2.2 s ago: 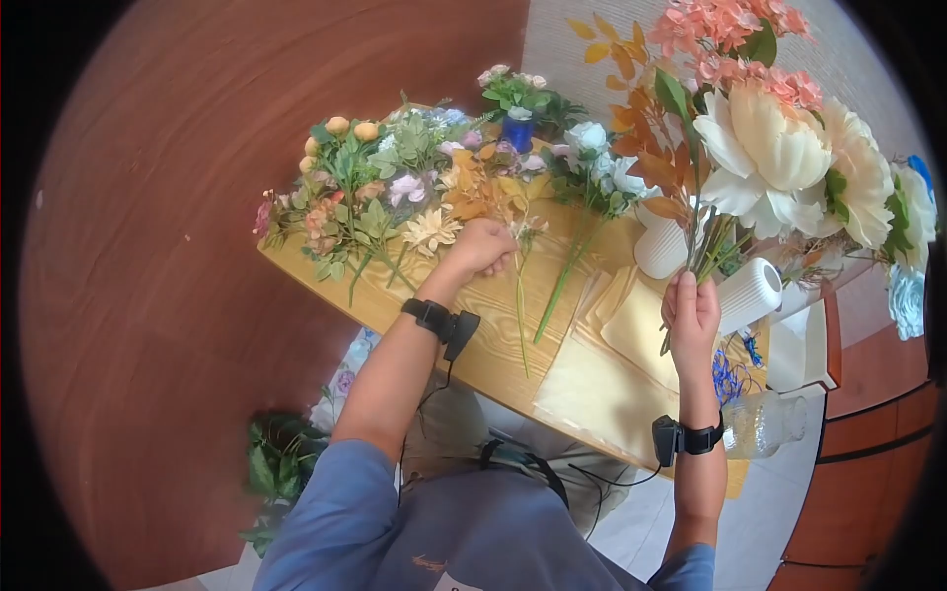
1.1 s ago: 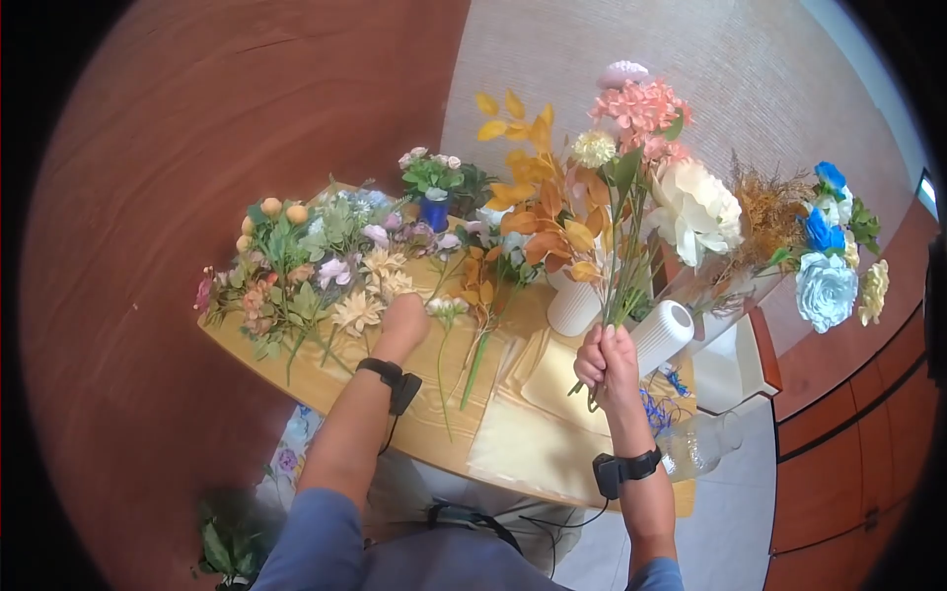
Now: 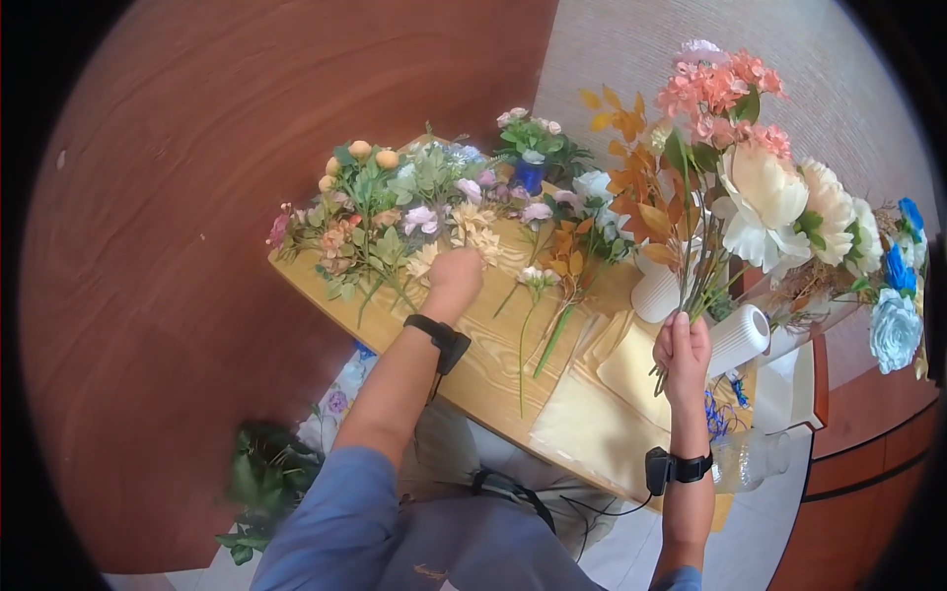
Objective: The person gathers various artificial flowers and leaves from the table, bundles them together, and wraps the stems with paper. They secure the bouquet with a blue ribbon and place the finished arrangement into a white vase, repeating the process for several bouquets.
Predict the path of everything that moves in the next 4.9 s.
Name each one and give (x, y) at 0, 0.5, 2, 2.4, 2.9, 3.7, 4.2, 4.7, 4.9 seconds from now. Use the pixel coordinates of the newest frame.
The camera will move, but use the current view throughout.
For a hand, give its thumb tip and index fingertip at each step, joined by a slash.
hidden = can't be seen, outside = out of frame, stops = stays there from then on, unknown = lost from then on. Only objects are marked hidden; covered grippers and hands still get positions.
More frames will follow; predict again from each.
bouquet of cream peonies, pink flowers and orange leaves: (725, 199) hidden (695, 170) (658, 158) (709, 208) (667, 199) (683, 185) (647, 185) (639, 190)
peach dahlia stem: (466, 239) (470, 230) (521, 221) (535, 211) (591, 161) (610, 128) (597, 116) (552, 100) (530, 105)
left hand: (471, 270)/(469, 268) (460, 246)/(454, 243) (498, 249)/(493, 236) (508, 234)/(507, 216) (571, 208)/(565, 190) (628, 202)/(625, 187) (616, 258)/(611, 264) (659, 289)/(649, 284) (660, 285)/(646, 276)

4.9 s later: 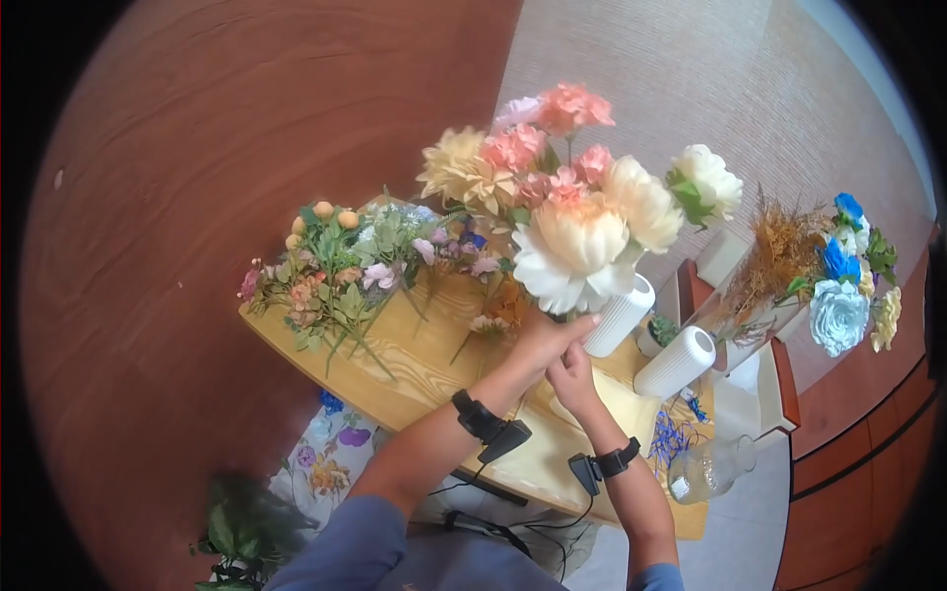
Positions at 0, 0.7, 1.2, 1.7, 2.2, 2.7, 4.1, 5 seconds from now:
bouquet of cream peonies, pink flowers and orange leaves: (570, 236) (540, 224) (546, 226) (523, 228) (530, 233) (519, 245) (556, 244) (519, 238)
peach dahlia stem: (466, 174) (469, 178) (452, 171) (449, 173) (460, 181) (453, 190) (490, 181) (440, 202)
blue ribbon: hidden hidden hidden hidden hidden (688, 400) (580, 347) (561, 345)
left hand: (593, 317)/(581, 311) (575, 290)/(556, 310) (581, 300)/(567, 316) (560, 295)/(549, 313) (560, 302)/(544, 319) (555, 310)/(536, 323) (575, 312)/(568, 340) (558, 297)/(571, 324)
right hand: (546, 347)/(544, 340) (530, 370)/(532, 381) (538, 365)/(540, 380) (565, 365)/(560, 361) (677, 408)/(682, 408) (688, 412)/(693, 415) (586, 340)/(585, 339) (587, 359)/(578, 362)

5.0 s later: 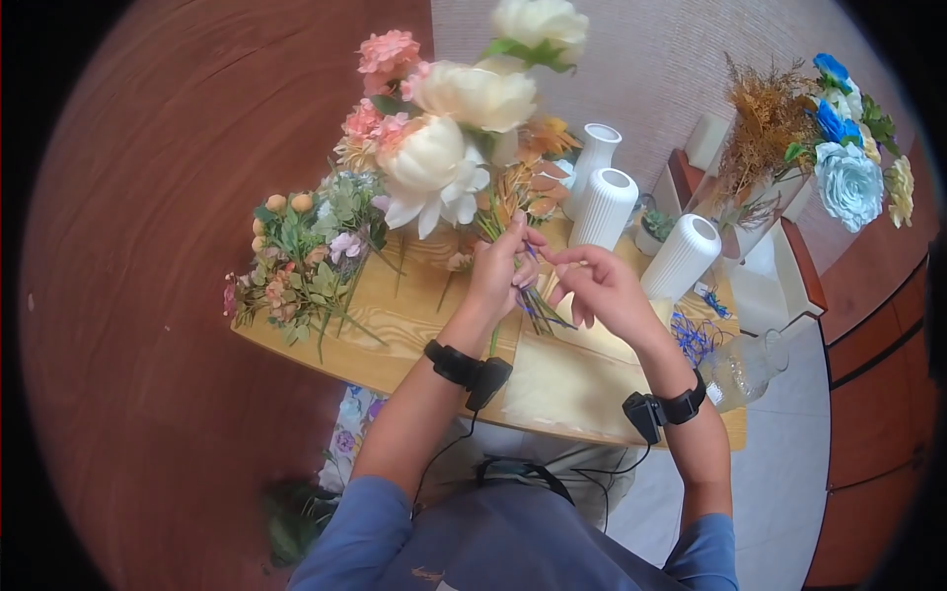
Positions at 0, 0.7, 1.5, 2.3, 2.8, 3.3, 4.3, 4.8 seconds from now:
bouquet of cream peonies, pink flowers and orange leaves: (451, 163) (442, 175) (432, 176) (477, 181) (439, 200) (416, 181) (468, 203) (425, 235)
peach dahlia stem: (355, 155) (344, 187) hidden (395, 178) (361, 236) (363, 226) (369, 206) hidden
blue ribbon: (530, 266) (537, 262) (523, 241) (541, 284) (537, 243) (526, 241) (547, 287) (551, 267)
left hand: (513, 213)/(539, 240) (527, 213)/(549, 238) (501, 188)/(545, 223) (543, 242)/(562, 258) (521, 217)/(566, 246) (508, 193)/(558, 222) (547, 254)/(555, 264) (536, 233)/(565, 253)
right hand: (560, 274)/(553, 280) (544, 289)/(550, 287) (533, 309)/(529, 322) (570, 226)/(564, 246) (539, 273)/(528, 295) (525, 308)/(517, 324) (564, 269)/(580, 280) (549, 282)/(552, 294)

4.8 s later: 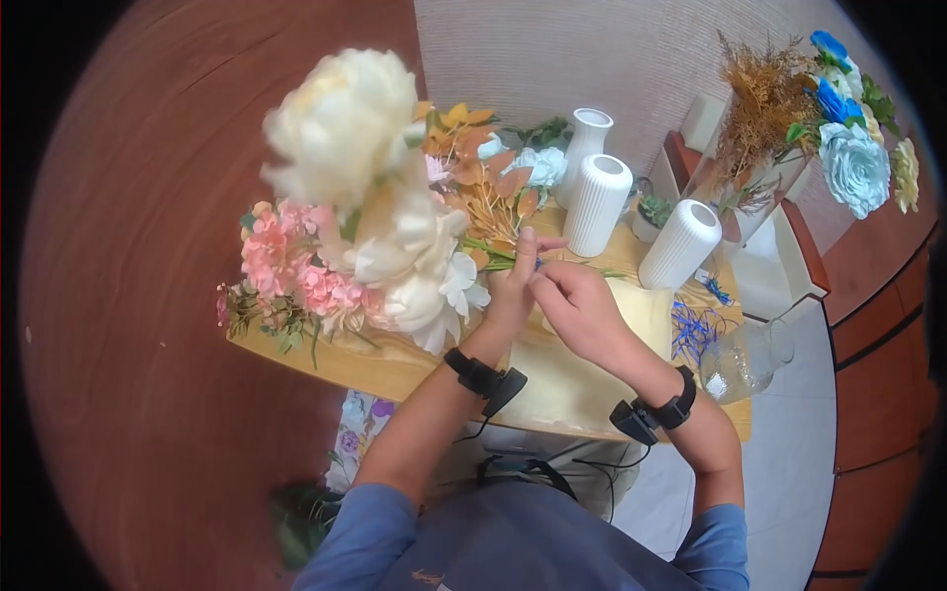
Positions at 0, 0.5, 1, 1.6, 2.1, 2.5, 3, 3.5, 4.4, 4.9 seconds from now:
bouquet of cream peonies, pink flowers and orange leaves: (407, 236) (423, 201) (430, 202) (424, 247) (401, 226) (414, 207) (423, 220) (453, 189) (459, 227) (456, 234)
peach dahlia stem: hidden hidden hidden hidden hidden hidden hidden (349, 202) (395, 221) (396, 222)
blue ribbon: (540, 264) (548, 263) (549, 287) (560, 284) (538, 237) (536, 260) (543, 292) (535, 286) (494, 286) (481, 294)
left hand: (523, 228)/(556, 248) (515, 214)/(578, 239) (551, 252)/(593, 263) (554, 268)/(573, 276) (520, 204)/(561, 221) (520, 219)/(576, 248) (543, 271)/(568, 287) (539, 260)/(539, 290) (484, 280)/(469, 308) (477, 299)/(470, 312)
right hand: (537, 281)/(542, 293) (551, 288)/(538, 304) (569, 296)/(565, 286) (571, 280)/(584, 279) (535, 278)/(522, 271) (552, 275)/(544, 277) (574, 280)/(585, 273) (536, 299)/(555, 284) (488, 298)/(504, 294) (488, 285)/(499, 289)

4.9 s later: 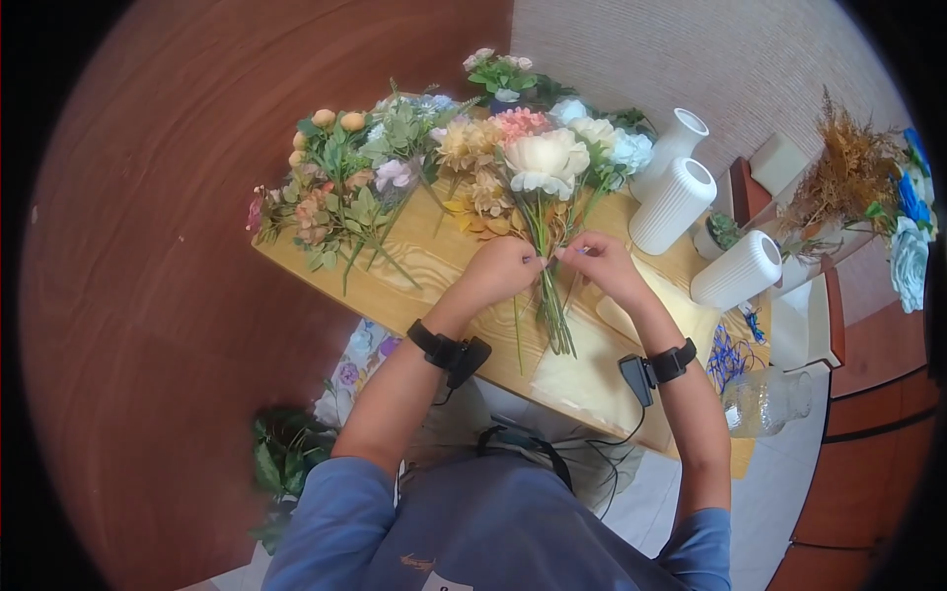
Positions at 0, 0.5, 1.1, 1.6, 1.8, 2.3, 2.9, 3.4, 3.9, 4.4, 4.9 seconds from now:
blue ribbon: (549, 260) (536, 257) (529, 257) (537, 268) (538, 261) (533, 235) (544, 252) (551, 249) (544, 269) stops
left hand: (543, 264)/(530, 275) (535, 263)/(526, 262) (530, 245)/(525, 244) (530, 247)/(531, 247) (528, 247)/(533, 235) (549, 256)/(560, 245) (539, 263)/(554, 216) (546, 261)/(553, 251) (542, 256)/(534, 266) (539, 252)/(532, 263) (527, 266)/(519, 273)
right hand: (561, 253)/(569, 260) (545, 224)/(541, 241) (553, 229)/(547, 223) (536, 254)/(535, 253) (545, 248)/(541, 248) (538, 262)/(536, 267) (547, 253)/(543, 261) (553, 248)/(551, 252) (554, 255)/(554, 254) (546, 272)/(553, 274) (567, 270)/(577, 275)

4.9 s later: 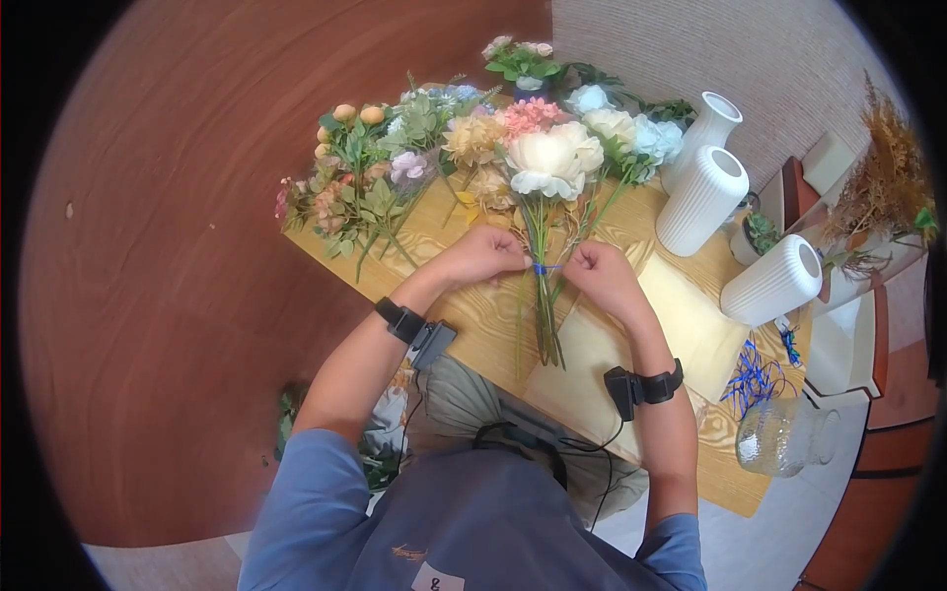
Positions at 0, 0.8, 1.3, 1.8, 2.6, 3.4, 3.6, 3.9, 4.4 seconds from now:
bouquet of cream peonies, pink flowers and orange leaves: (539, 192) (539, 192) (537, 193) (527, 182) (497, 55) (518, 77) (530, 90) (516, 90) (479, 66)
peach dahlia stem: (478, 157) (478, 157) (471, 158) (448, 140) (329, 27) (423, 45) (454, 57) (446, 55) (408, 17)
blue ribbon: (540, 269) (543, 272) (542, 273) (542, 270) (559, 211) (533, 201) (533, 202) (520, 198) (492, 170)
cream wrapping paper sheet: (688, 322) (688, 322) (688, 322) (688, 322) (688, 322) (687, 326) (686, 320) (666, 224) (631, 196)
left hand: (527, 262)/(518, 269) (521, 267)/(517, 272) (536, 265)/(536, 273) (544, 262)/(537, 263) (551, 218)/(563, 197) (540, 211)/(554, 213) (539, 215)/(553, 218) (525, 209)/(535, 215) (501, 177)/(509, 190)
right hand: (568, 268)/(581, 275) (578, 268)/(589, 273) (560, 291)/(582, 296) (536, 315)/(568, 317) (557, 264)/(562, 255) (599, 314)/(636, 314) (613, 305)/(632, 305) (689, 273)/(690, 269) (745, 324)/(737, 292)

